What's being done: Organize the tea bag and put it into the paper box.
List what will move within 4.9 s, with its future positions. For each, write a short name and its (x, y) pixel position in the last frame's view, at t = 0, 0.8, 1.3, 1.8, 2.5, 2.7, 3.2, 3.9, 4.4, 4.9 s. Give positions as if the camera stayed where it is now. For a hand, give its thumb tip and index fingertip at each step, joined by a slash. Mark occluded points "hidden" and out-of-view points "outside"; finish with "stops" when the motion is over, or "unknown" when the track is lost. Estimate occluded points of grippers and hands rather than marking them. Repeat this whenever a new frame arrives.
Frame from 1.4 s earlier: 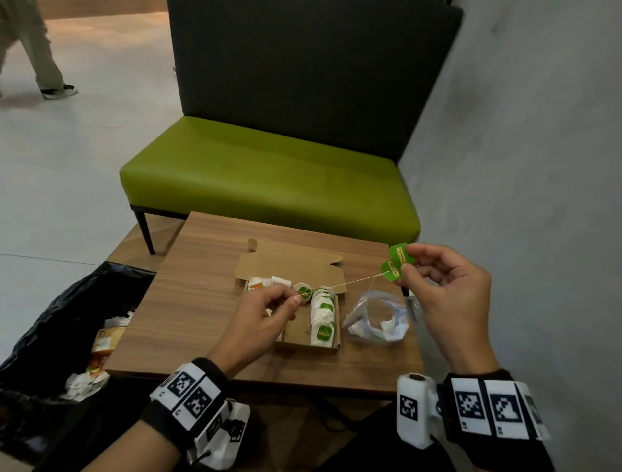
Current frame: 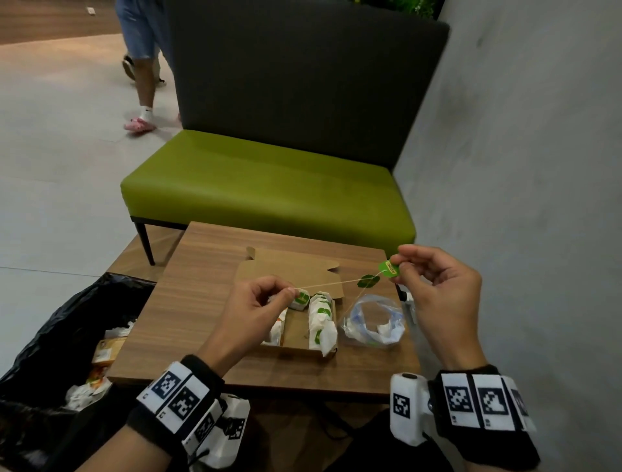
white tea bag with green tag: (328, 337) (322, 360) (337, 338) (342, 359) (331, 346) (354, 345) (313, 365) (376, 377) (376, 356) (378, 347)
white tea bag with green tag: (328, 335) (322, 360) (337, 338) (322, 361) (329, 346) (354, 345) (313, 366) (326, 269) (317, 271) (321, 261)
left hand: (292, 290)/(298, 297) (364, 290)/(369, 313) (354, 281)/(364, 296) (362, 296)/(372, 305) (356, 313)/(359, 297) (367, 315)/(372, 303) (350, 295)/(354, 305) (320, 270)/(325, 279) (309, 269)/(306, 285) (317, 260)/(318, 266)
right hand: (403, 263)/(400, 250) (394, 276)/(395, 266) (387, 295)/(380, 291) (363, 299)/(362, 293) (387, 286)/(382, 285) (379, 288)/(374, 289) (366, 293)/(366, 290) (372, 299)/(360, 300) (383, 286)/(375, 284) (362, 305)/(364, 308)

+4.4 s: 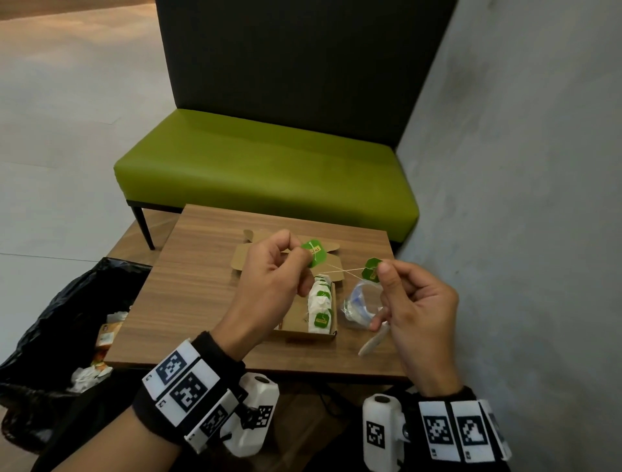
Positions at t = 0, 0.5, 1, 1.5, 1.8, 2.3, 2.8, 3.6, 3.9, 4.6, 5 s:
white tea bag with green tag: (374, 341) (376, 331) (337, 324) (314, 326) (313, 343) (330, 347) (317, 320) (314, 287) (319, 300) (306, 292) (318, 323)
white tea bag with green tag: (313, 253) (317, 242) (220, 310) (217, 310) (204, 306) stops
left hand: (304, 250)/(301, 267) (313, 241)/(314, 248) (232, 252)/(235, 252) (218, 281)/(217, 281) (299, 328)/(298, 306) (331, 342)/(334, 348) (311, 310)/(306, 325) (307, 279)/(315, 290) (313, 286)/(318, 307) (300, 281)/(304, 303) (317, 308)/(320, 327)
right hand: (383, 268)/(374, 266) (360, 288)/(363, 291) (350, 291)/(341, 285) (341, 302)/(328, 293) (338, 309)/(329, 297) (355, 302)/(351, 290) (343, 325)/(347, 291) (302, 353)/(301, 347) (318, 348)/(320, 339) (321, 370)/(322, 369) (332, 338)/(329, 335)

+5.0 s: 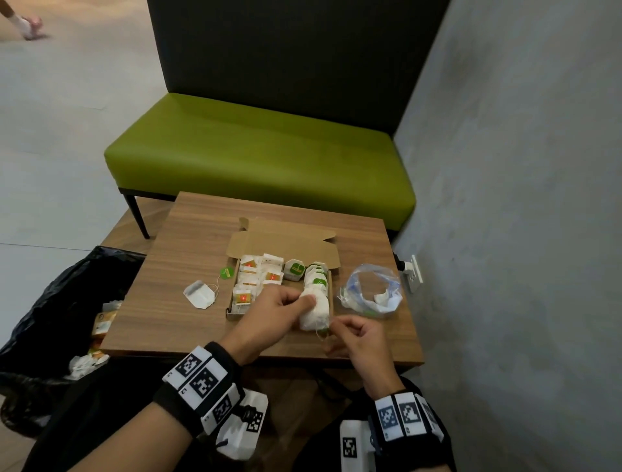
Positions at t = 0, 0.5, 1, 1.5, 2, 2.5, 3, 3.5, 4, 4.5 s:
white tea bag with green tag: (314, 309) (319, 328) (315, 328) (311, 328) (294, 268) (299, 272) (296, 271) (287, 294) stops
white tea bag with green tag: (199, 294) (199, 294) (199, 294) (199, 294) (199, 294) (199, 294) (199, 294) (199, 294) (206, 301) (260, 318)
left hand: (314, 295)/(317, 314) (321, 314)/(319, 335) (317, 309)/(322, 331) (313, 321)/(314, 320) (291, 270)/(290, 270) (295, 271)/(294, 272) (294, 264)/(286, 255) (201, 294)/(183, 274) (198, 295)/(194, 287) (264, 332)/(262, 318)
right hand: (329, 324)/(325, 322) (327, 307)/(326, 298) (321, 316)/(318, 313) (314, 322)/(316, 311) (322, 305)/(321, 301) (322, 304)/(322, 300) (319, 301)/(318, 297) (306, 305)/(304, 301) (286, 315)/(284, 311) (266, 315)/(265, 314)

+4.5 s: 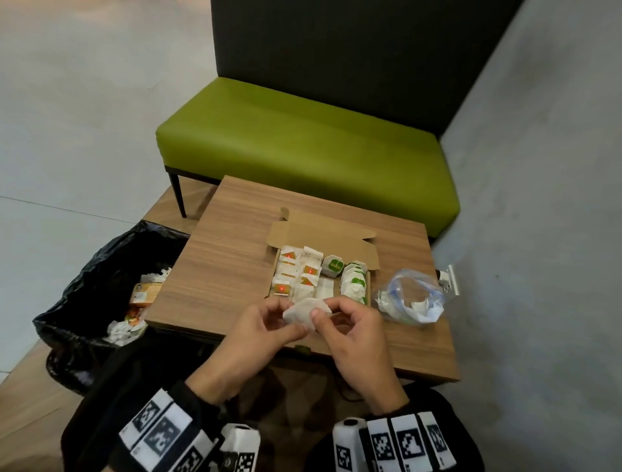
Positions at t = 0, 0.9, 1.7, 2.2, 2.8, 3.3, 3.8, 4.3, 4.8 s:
white tea bag with green tag: (306, 312) (320, 317) (316, 307) (326, 301) (335, 331) (330, 342) (319, 327) (238, 286) (238, 283)
left hand: (309, 328)/(307, 313) (318, 314)/(320, 304) (313, 300)/(308, 304) (322, 292)/(317, 296) (336, 321)/(330, 325) (330, 328)/(330, 339) (317, 317)/(321, 323) (235, 283)/(233, 286) (304, 271)/(306, 260)
right hand: (313, 311)/(312, 309) (333, 335)/(308, 368) (353, 366)/(316, 375) (301, 347)/(301, 341) (347, 328)/(326, 322) (341, 330)/(339, 321) (334, 325)/(326, 320) (356, 305)/(353, 296) (354, 305)/(352, 297)

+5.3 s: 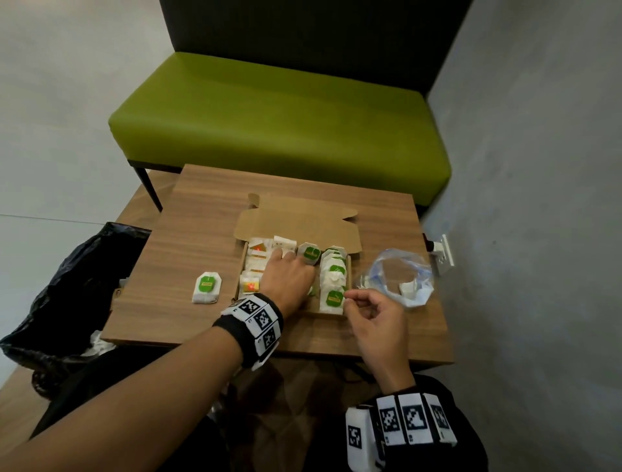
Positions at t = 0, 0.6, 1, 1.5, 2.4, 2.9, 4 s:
white tea bag with green tag: (312, 289) (308, 279) (304, 271) (310, 263) (310, 255) stops
white tea bag with green tag: (206, 287) (206, 287) (206, 287) (206, 287) (206, 287) (206, 287) (214, 297)
left hand: (305, 283)/(303, 276) (309, 272)/(307, 268) (298, 262)/(317, 239) (303, 252)/(306, 252) (304, 236)/(304, 230) (311, 254)/(310, 226) (216, 299)/(201, 290)
right hand: (346, 300)/(344, 293) (328, 288)/(326, 276) (308, 273)/(308, 262) (318, 265)/(319, 260) (336, 268)/(335, 266) (335, 269)/(334, 268) (241, 308)/(236, 310)

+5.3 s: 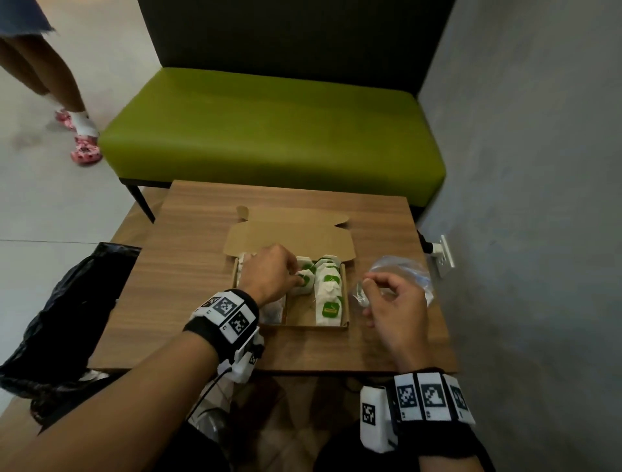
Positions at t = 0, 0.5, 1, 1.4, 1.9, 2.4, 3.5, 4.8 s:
white tea bag with green tag: hidden hidden hidden (417, 313) (423, 320) (411, 305) (409, 313) (301, 273)
clear plastic bag: (398, 276) (398, 276) (394, 289) (421, 325) (436, 312) (423, 311) (394, 280) (394, 280)
left hand: (303, 275)/(296, 271) (298, 263)/(288, 242) (352, 265)/(345, 248) (400, 315)/(411, 297) (403, 314)/(423, 281) (407, 307)/(394, 291) (406, 304)/(407, 302) (294, 277)/(290, 267)
right hand: (366, 279)/(364, 274) (404, 279)/(402, 276) (409, 297)/(408, 292) (440, 320)/(430, 316) (434, 312)/(442, 278) (445, 307)/(446, 298) (409, 302)/(423, 269) (381, 273)/(379, 271)

